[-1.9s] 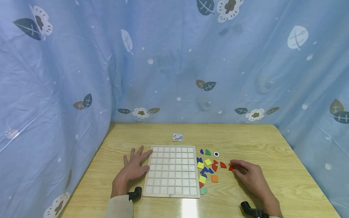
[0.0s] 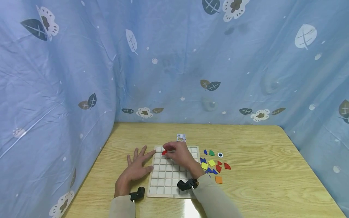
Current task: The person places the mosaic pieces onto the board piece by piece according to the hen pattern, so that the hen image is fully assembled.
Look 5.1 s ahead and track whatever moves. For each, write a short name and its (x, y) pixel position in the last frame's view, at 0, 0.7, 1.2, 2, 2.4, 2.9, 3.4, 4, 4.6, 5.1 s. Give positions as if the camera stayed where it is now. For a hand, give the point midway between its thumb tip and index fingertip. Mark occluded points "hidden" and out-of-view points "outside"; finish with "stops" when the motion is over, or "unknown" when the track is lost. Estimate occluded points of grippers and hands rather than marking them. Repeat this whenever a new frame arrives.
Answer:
round black-and-white eye tile: (220, 155) (220, 155) (220, 155) (220, 155) (220, 155) (220, 155) (220, 155) (217, 153) (190, 151) (170, 156)
right hand: (164, 152) (163, 155) (165, 159) (206, 157) (224, 155) (222, 154) (221, 154) (218, 153) (190, 152) (170, 156)

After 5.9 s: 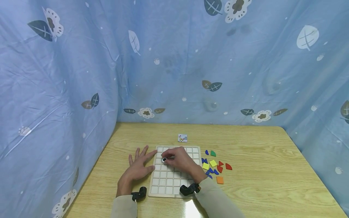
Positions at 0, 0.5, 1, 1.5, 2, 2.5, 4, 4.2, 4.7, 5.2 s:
small red triangle tile: (220, 163) (220, 163) (220, 163) (220, 163) (220, 163) (220, 163) (218, 162) (209, 158) (185, 154) (168, 155)
right hand: (163, 161) (163, 164) (175, 166) (213, 170) (228, 165) (222, 162) (220, 162) (211, 159) (187, 154) (169, 155)

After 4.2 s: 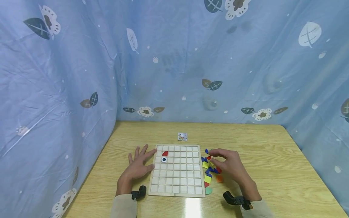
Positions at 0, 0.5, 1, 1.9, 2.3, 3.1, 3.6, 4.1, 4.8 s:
small red triangle tile: (209, 157) (185, 153) (167, 154) (159, 159) stops
right hand: (211, 158) (187, 153) (168, 154) (158, 160) (157, 159) (158, 164) (189, 166) (219, 163) (215, 162)

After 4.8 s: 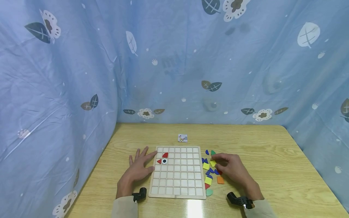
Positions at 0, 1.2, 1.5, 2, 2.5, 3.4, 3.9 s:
yellow square tile: (213, 163) (213, 162) (207, 160) (188, 161) (172, 162) (164, 167) (164, 168)
right hand: (215, 163) (216, 162) (209, 161) (190, 161) (174, 162) (164, 168) (165, 171)

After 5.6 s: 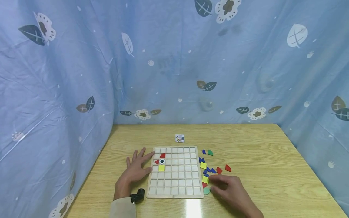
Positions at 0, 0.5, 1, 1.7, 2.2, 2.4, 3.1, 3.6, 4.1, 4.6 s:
yellow square tile: (206, 180) (206, 180) (205, 178) (208, 176) (196, 170) (186, 168) (163, 174) stops
right hand: (210, 185) (208, 181) (207, 180) (209, 177) (199, 171) (189, 169) (164, 174) (160, 174) (160, 177) (172, 182)

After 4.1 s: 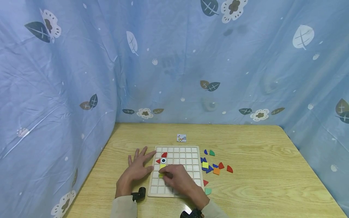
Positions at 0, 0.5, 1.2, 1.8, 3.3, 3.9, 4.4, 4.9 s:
green quarter-circle tile: (208, 191) (208, 191) (208, 191) (215, 188) (215, 183) (190, 176) (169, 178) (162, 181)
right hand: (162, 176) (173, 182) (208, 193) (215, 187) (217, 185) (193, 177) (171, 178) (161, 183)

